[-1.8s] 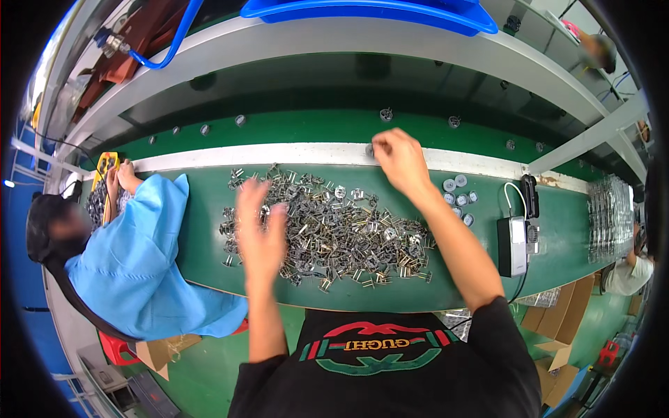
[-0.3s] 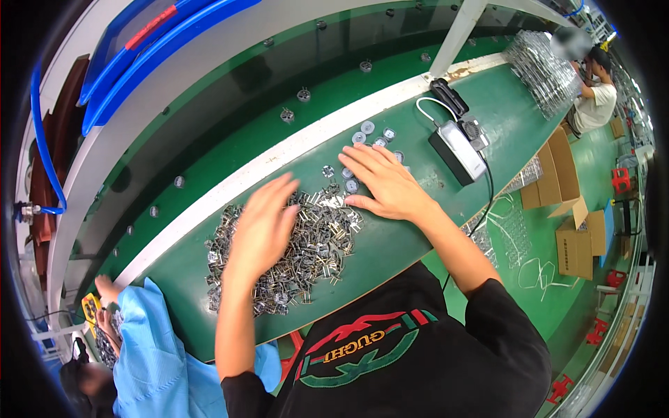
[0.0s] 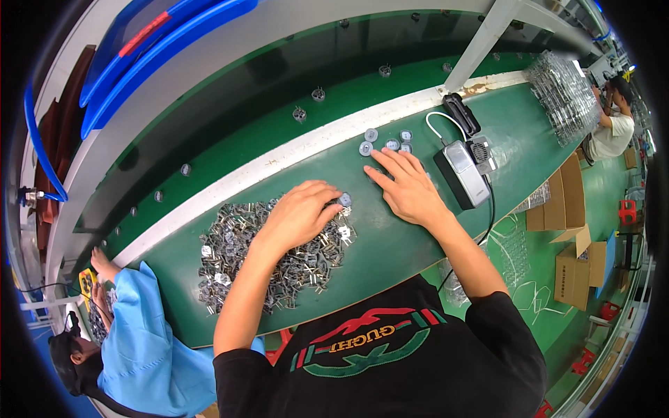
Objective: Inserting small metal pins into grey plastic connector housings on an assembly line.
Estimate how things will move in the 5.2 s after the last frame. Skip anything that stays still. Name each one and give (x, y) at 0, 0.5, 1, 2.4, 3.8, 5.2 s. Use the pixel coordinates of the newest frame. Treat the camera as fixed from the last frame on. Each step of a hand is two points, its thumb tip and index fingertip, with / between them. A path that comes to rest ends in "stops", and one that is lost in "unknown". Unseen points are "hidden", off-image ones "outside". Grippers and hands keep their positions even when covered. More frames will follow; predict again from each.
grey connector housing: (185, 169) (185, 169) (202, 157) (187, 177) (204, 166) (226, 142)
left hand: (339, 210)/(336, 196) (343, 237)/(348, 222) (214, 160)/(208, 148) (213, 174)/(210, 163) (230, 171)/(223, 159) (191, 174)/(182, 162)
right hand: (387, 188)/(371, 171) (373, 200)/(369, 197) (334, 192)/(327, 188) (217, 170)/(221, 163) (231, 161)/(237, 158) (256, 195)/(257, 188)

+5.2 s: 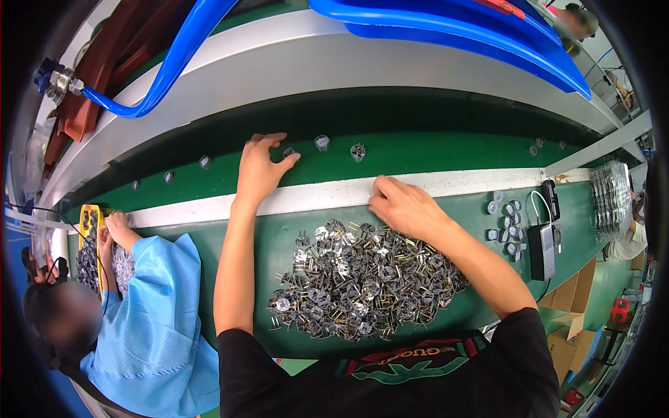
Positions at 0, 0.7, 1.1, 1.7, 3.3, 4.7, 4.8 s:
grey connector housing: (322, 142) (345, 153) (364, 164) (364, 163) hidden (433, 158) (433, 158)
grey connector housing: (290, 154) (290, 154) (290, 154) (290, 154) (385, 167) (449, 143) (449, 143)
grey connector housing: (205, 161) (205, 161) (205, 161) (205, 161) (205, 161) (358, 156) (359, 158)
left hand: (291, 156)/(282, 136) (347, 161)/(346, 144) (361, 174)/(358, 156) (364, 174)/(361, 156) (371, 177)/(372, 153) (350, 168)/(354, 150) (351, 170)/(352, 152)
right hand: (374, 212)/(378, 204) (378, 177)/(380, 174) (373, 163)/(378, 164) (371, 160)/(380, 160) (385, 163)/(394, 161) (422, 228)/(418, 221) (414, 210)/(412, 206)

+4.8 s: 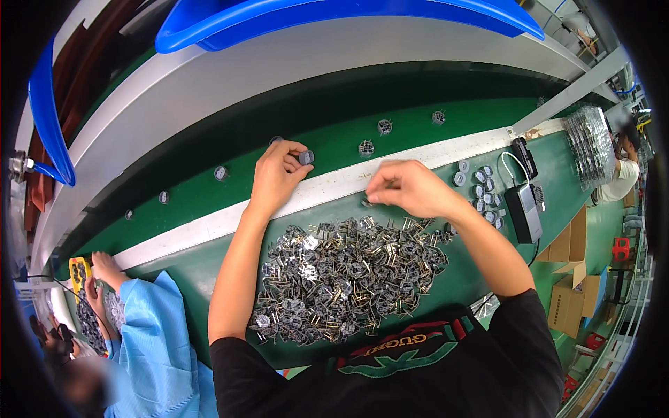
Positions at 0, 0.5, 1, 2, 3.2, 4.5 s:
grey connector housing: (305, 158) (302, 149) (312, 161) (468, 121) stops
grey connector housing: (276, 141) (276, 141) (276, 141) (359, 124) (287, 140) (287, 140)
grey connector housing: (221, 172) (221, 172) (221, 172) (221, 172) (260, 161) (284, 164)
left hand: (303, 170)/(300, 152) (303, 159)/(297, 143) (312, 172)/(308, 150) (305, 125)/(301, 102) (272, 169)/(263, 149) (286, 166)/(266, 151)
right hand: (373, 199)/(370, 195) (357, 187)/(351, 181) (321, 158)/(323, 152) (355, 142)/(346, 132) (365, 189)/(360, 179) (329, 198)/(325, 187)

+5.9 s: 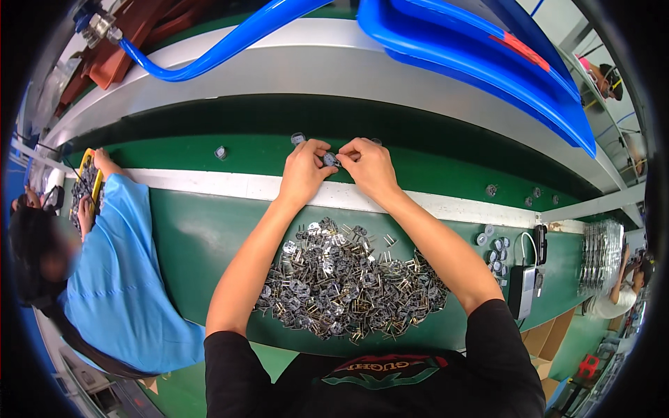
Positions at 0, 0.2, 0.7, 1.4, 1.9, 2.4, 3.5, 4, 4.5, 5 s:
grey connector housing: (376, 142) (376, 142) (376, 142) (426, 152) (443, 156) (457, 161) (513, 176) stops
grey connector housing: (330, 160) (329, 161) (428, 178) (428, 178) (428, 178) (428, 178) (428, 178) (428, 178) hidden hidden
grey connector housing: (298, 138) (298, 138) (298, 138) (298, 138) (298, 138) (298, 138) (377, 145) (403, 157) (424, 161) (438, 161)
left hand: (332, 170)/(325, 148) (336, 171)/(329, 149) (345, 171)/(336, 146) (407, 160)/(404, 146) (417, 163)/(412, 148) (426, 165)/(424, 151) (397, 156)/(396, 139) (405, 166)/(410, 150) (417, 170)/(420, 152) (431, 174)/(432, 152)
right hand: (339, 156)/(343, 154) (337, 158)/(345, 158) (352, 165)/(359, 160) (404, 232)/(401, 225) (425, 155)/(426, 156) (434, 161)/(437, 162) (444, 265)/(448, 253) (454, 260)/(454, 253) (432, 157)/(432, 155) (437, 165)/(438, 160)

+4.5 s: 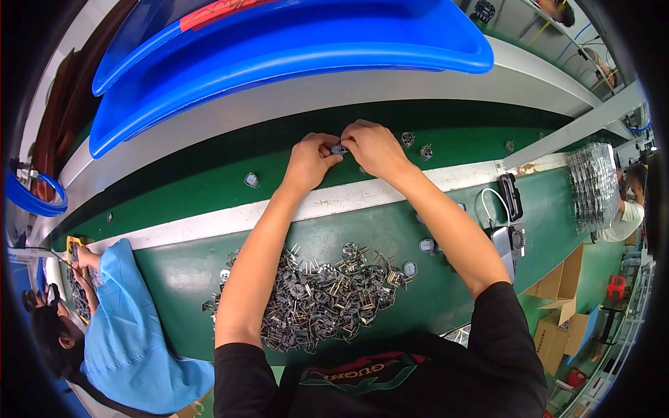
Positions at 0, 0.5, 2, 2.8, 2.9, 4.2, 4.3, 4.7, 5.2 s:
grey connector housing: (338, 149) (348, 146) (487, 147) stops
grey connector housing: (251, 180) (251, 180) (325, 170) (327, 170) (326, 172) (384, 143) (393, 156) (455, 250) (444, 298)
metal pin insert: hidden hidden hidden (381, 207) (377, 202) (412, 182) (423, 187) (417, 238) (387, 250)
left hand: (338, 160)/(336, 139) (354, 158)/(349, 135) (314, 172)/(316, 153) (327, 176)/(327, 155) (328, 177)/(328, 156) (364, 148)/(362, 131) (374, 144)/(371, 134) (381, 242)/(389, 211) (384, 260)/(385, 232)
right hand: (346, 142)/(347, 140) (358, 147)/(359, 141) (407, 279)/(402, 260) (376, 216)/(372, 209) (371, 209)/(367, 202) (415, 177)/(415, 169) (428, 183)/(429, 175) (423, 239)/(428, 231) (400, 250)/(396, 242)

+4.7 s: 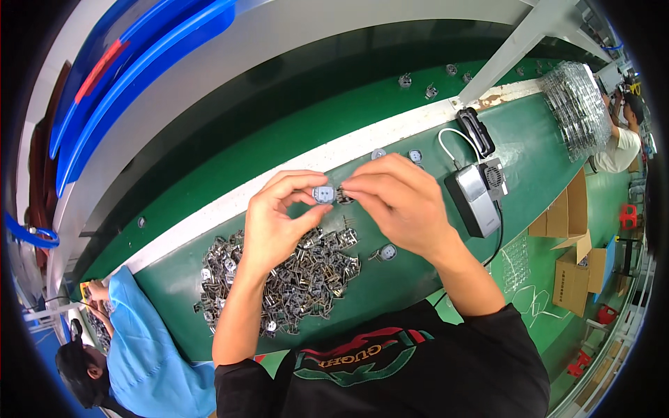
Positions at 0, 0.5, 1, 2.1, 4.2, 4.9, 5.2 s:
grey connector housing: (324, 194) (320, 215) (289, 132) hidden hidden hidden hidden
grey connector housing: hidden hidden hidden hidden hidden (338, 226) (327, 214)
metal pin insert: (344, 195) (325, 215) hidden hidden hidden hidden hidden
left hand: (323, 208)/(320, 175) (328, 226)/(321, 198) (296, 144)/(290, 124) (339, 191)/(341, 176) (333, 93)/(327, 78) (339, 240)/(338, 209) (333, 223)/(328, 196)
right hand: (354, 195)/(351, 185) (337, 212)/(324, 204) (387, 104)/(378, 87) (397, 185)/(401, 160) (332, 209)/(331, 203) (357, 226)/(354, 213) (347, 221)/(342, 205)

